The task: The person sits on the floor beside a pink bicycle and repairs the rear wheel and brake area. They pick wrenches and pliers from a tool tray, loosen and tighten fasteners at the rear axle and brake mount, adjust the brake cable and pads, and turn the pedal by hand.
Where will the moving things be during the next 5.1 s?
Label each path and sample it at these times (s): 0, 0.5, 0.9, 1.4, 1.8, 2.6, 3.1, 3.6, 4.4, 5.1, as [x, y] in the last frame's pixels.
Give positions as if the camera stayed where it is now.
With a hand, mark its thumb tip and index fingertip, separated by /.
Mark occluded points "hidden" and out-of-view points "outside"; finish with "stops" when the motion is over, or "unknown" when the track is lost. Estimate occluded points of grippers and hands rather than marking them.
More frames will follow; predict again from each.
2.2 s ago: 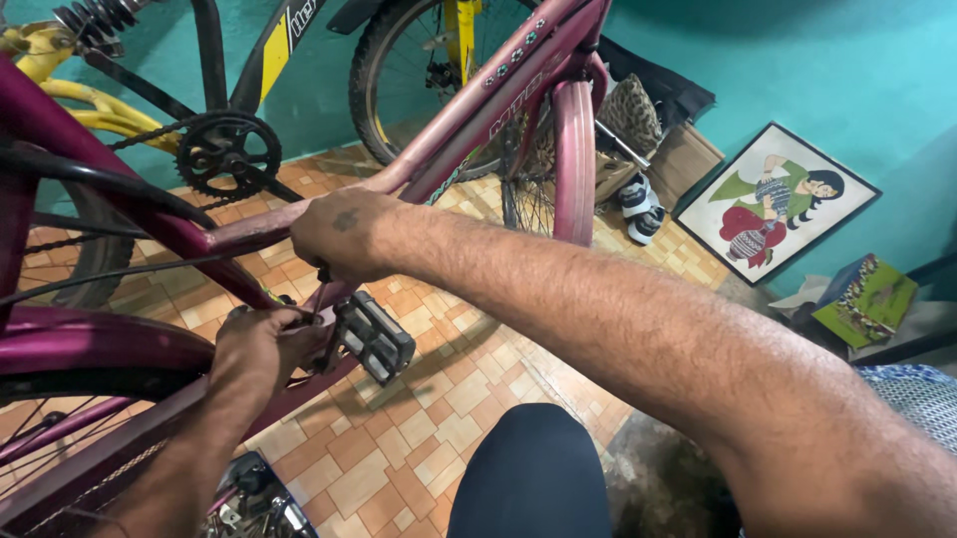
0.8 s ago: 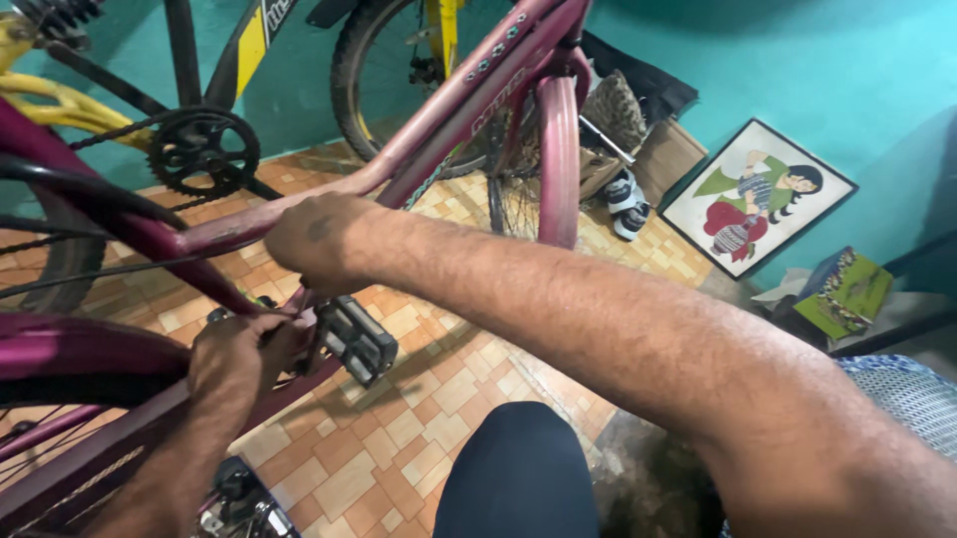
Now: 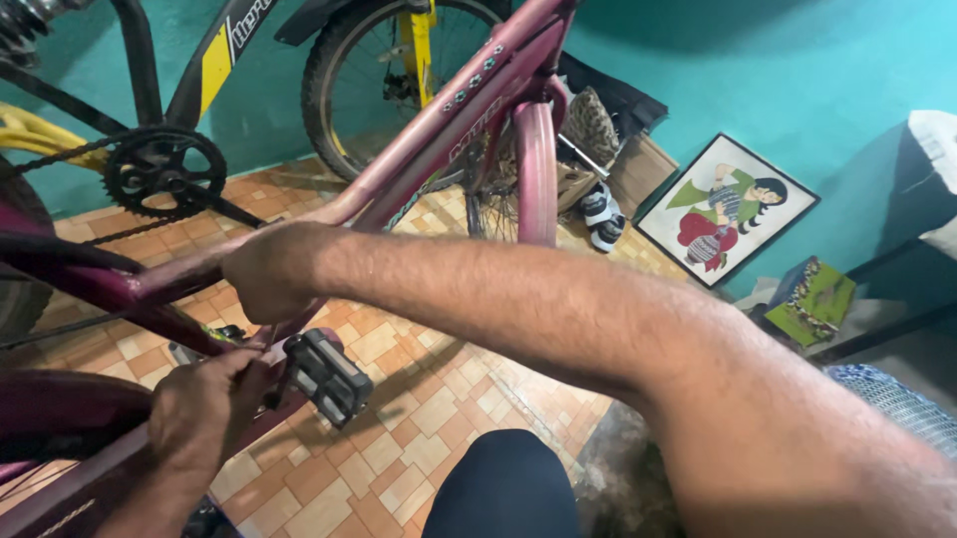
black-handled screwdriver: hidden hidden [271, 323] [272, 367] [250, 396] [215, 400] [182, 421] [104, 493] outside outside
left hand: [271, 362]/[263, 356] [273, 356]/[261, 355] [265, 350]/[248, 315] [232, 330]/[236, 312] [244, 373]/[251, 357] [206, 392]/[226, 389] [178, 451]/[177, 388] [123, 512]/[64, 414] outside unknown
right hand: [262, 320]/[269, 304] [270, 339]/[293, 299] [294, 334]/[309, 329] [279, 396]/[292, 371] [246, 438]/[246, 423] [213, 442]/[201, 412] [165, 479]/[162, 451] outside outside outside

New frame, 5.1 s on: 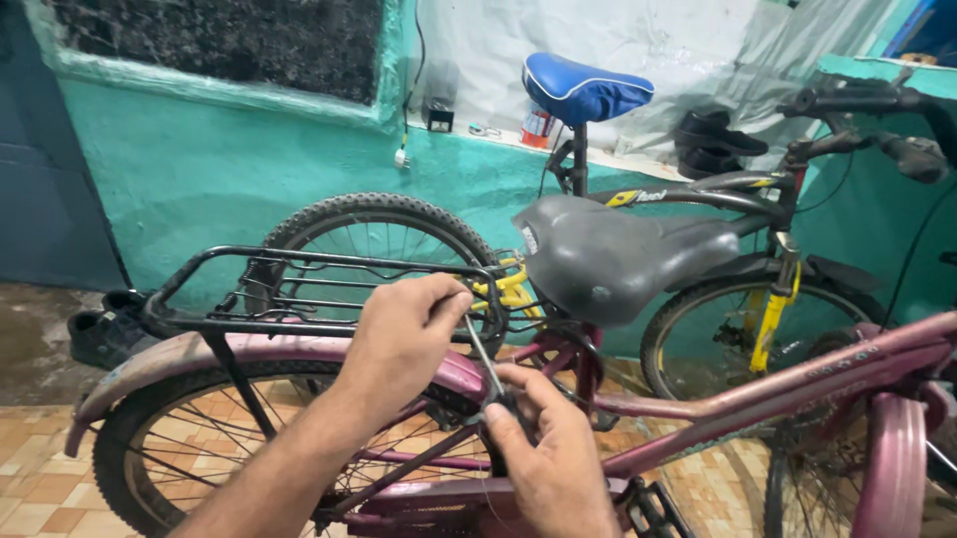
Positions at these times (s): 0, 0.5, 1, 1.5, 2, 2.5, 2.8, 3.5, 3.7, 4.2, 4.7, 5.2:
black-handled screwdriver: [492, 378] [491, 289] [461, 285] [479, 374] [416, 470] [340, 447] [316, 443] [439, 525] [446, 509] outside hidden hidden
left hand: [463, 297]/[465, 301] [460, 302]/[449, 296] [431, 312]/[418, 318] [324, 280]/[330, 272] [350, 446]/[360, 449] [217, 352]/[218, 338] [220, 338]/[239, 351] [402, 495]/[408, 493] [440, 504]/[441, 495] outside outside outside
right hand: [490, 409]/[489, 371] [495, 315]/[501, 287] [462, 303]/[470, 277] [486, 402]/[485, 387] [405, 505]/[409, 497] [344, 467]/[333, 459] [318, 459]/[313, 462] outside outside/[437, 534] outside outside outside

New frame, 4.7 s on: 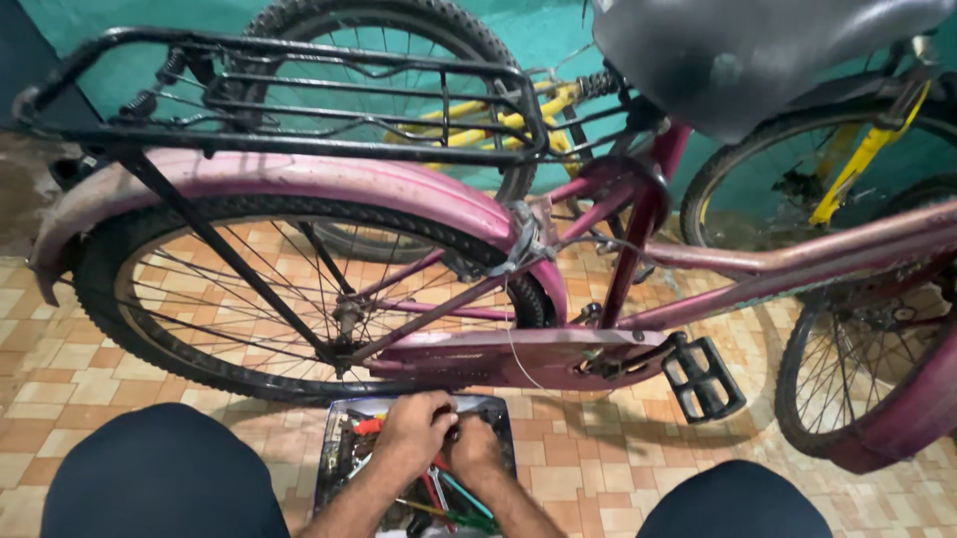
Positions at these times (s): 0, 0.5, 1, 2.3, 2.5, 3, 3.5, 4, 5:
red-handled pliers: [437, 490] [437, 490] [437, 490] [437, 490] [437, 490] [424, 468] [441, 440] [441, 450] [443, 485]
left hand: [454, 418]/[452, 410] [454, 436]/[458, 424] [426, 445]/[432, 438] [405, 459]/[406, 461] [406, 464]/[407, 464] [410, 463]/[410, 461] [416, 462]/[406, 449] [425, 477]/[426, 468] [428, 485]/[421, 487]
right hand: [442, 431]/[450, 424] [445, 441]/[448, 432] [458, 458]/[462, 455] [455, 481]/[441, 461] [457, 483]/[448, 470] [422, 475]/[424, 465] [436, 450]/[438, 446] [426, 466]/[420, 463] [434, 484]/[430, 489]

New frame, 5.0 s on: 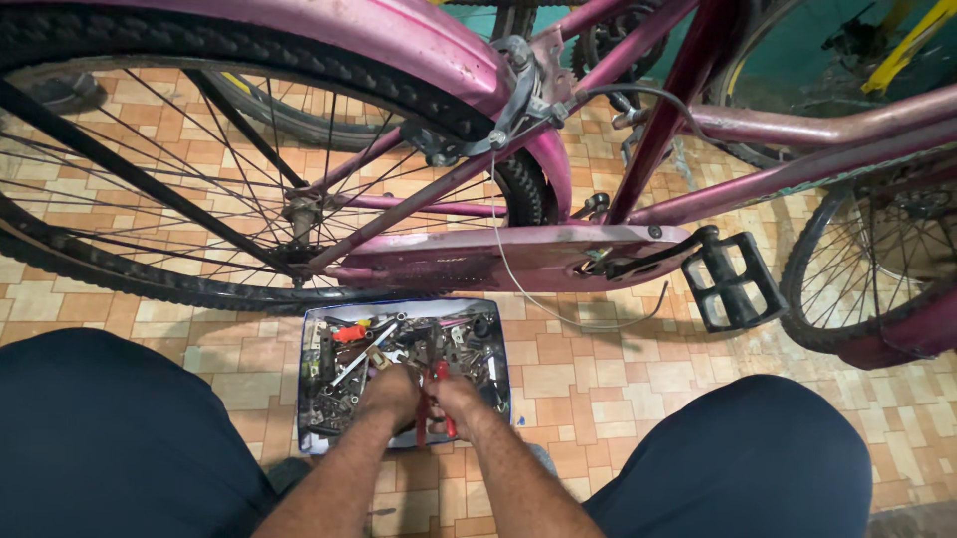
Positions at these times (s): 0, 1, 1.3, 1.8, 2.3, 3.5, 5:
red-handled pliers: [434, 386] [456, 336] [485, 324] [486, 274] [456, 266] [454, 237] [452, 359]
left hand: [418, 388]/[411, 389] [439, 306]/[435, 303] [449, 253]/[449, 244] [460, 160]/[460, 149] [445, 152]/[427, 155] [432, 145]/[432, 150] [442, 151]/[440, 153]
right hand: [425, 385]/[421, 389] [448, 357]/[444, 366] [483, 352]/[467, 346] [477, 301]/[461, 296] [451, 282]/[435, 290] [464, 242]/[415, 257] [442, 374]/[457, 387]

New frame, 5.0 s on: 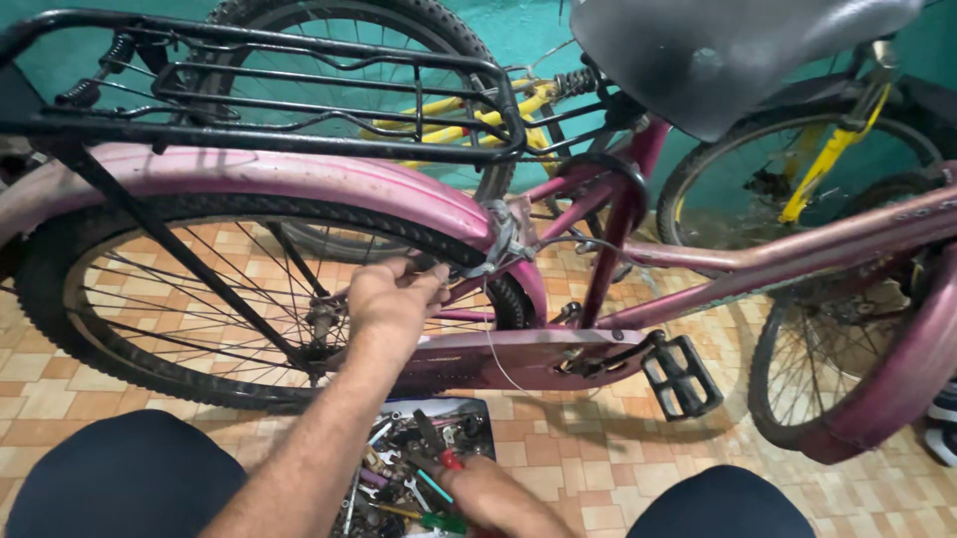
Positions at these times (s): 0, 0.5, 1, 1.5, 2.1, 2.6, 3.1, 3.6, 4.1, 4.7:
red-handled pliers: [444, 456] [438, 455] [424, 448] stops
thin steel brake cable: [498, 363] [498, 363] [498, 363] [495, 333] [507, 307] [516, 305] [513, 298] [518, 265] [490, 253] [453, 238]
left hand: [443, 270]/[441, 271] [443, 274]/[442, 274] [442, 273]/[442, 272] [448, 283]/[445, 282] [502, 269]/[499, 246] [502, 270]/[499, 249] [501, 268]/[500, 246] [499, 228]/[492, 223] [436, 206]/[440, 205] [401, 250]/[413, 243]
right hand: [435, 472]/[449, 486] [416, 476]/[437, 458] [423, 441]/[428, 433] [498, 347]/[519, 322] [552, 342]/[569, 303] [533, 340]/[532, 299] [527, 337]/[524, 306] [526, 304]/[522, 261] [524, 289]/[519, 281] [515, 291]/[514, 276]

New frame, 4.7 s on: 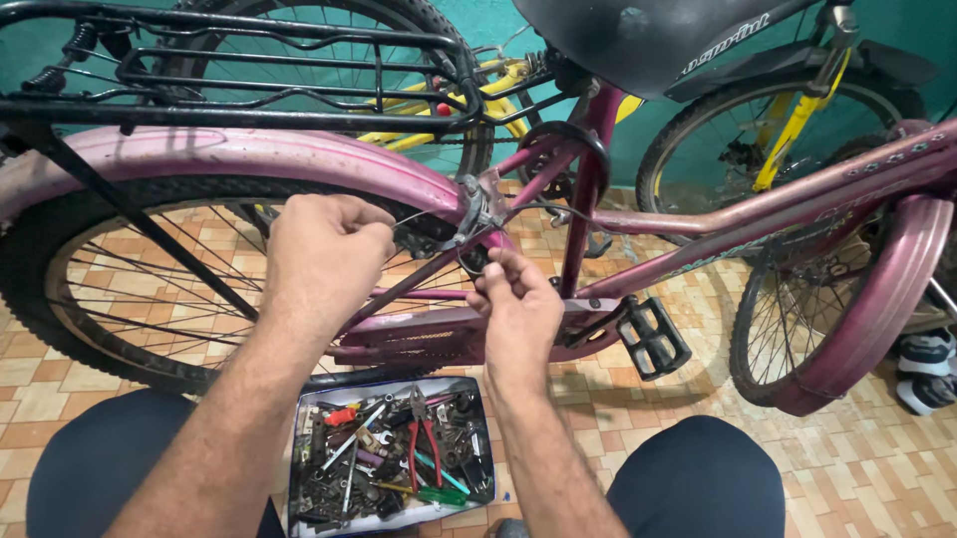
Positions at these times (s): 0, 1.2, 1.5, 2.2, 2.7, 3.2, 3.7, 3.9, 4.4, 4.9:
thin steel brake cable: [426, 214] [456, 232] [458, 234] [488, 244] [489, 255] [482, 248] [491, 254] [502, 259] [501, 256] [494, 250]
left hand: [376, 227]/[388, 220] [469, 262]/[468, 257] [465, 259]/[464, 260] [475, 228]/[471, 222] [470, 236]/[470, 211] [471, 247]/[464, 237] [487, 260]/[468, 217] [490, 265]/[477, 220] [492, 266]/[478, 225] [489, 269]/[476, 215]
right hand: [492, 264]/[490, 249] [489, 263]/[488, 249] [479, 271]/[469, 262] [524, 260]/[519, 256] [501, 279]/[495, 276] [517, 257]/[515, 255] [503, 257]/[503, 257] [497, 261]/[497, 259] [517, 262]/[523, 241] [508, 240]/[509, 232]

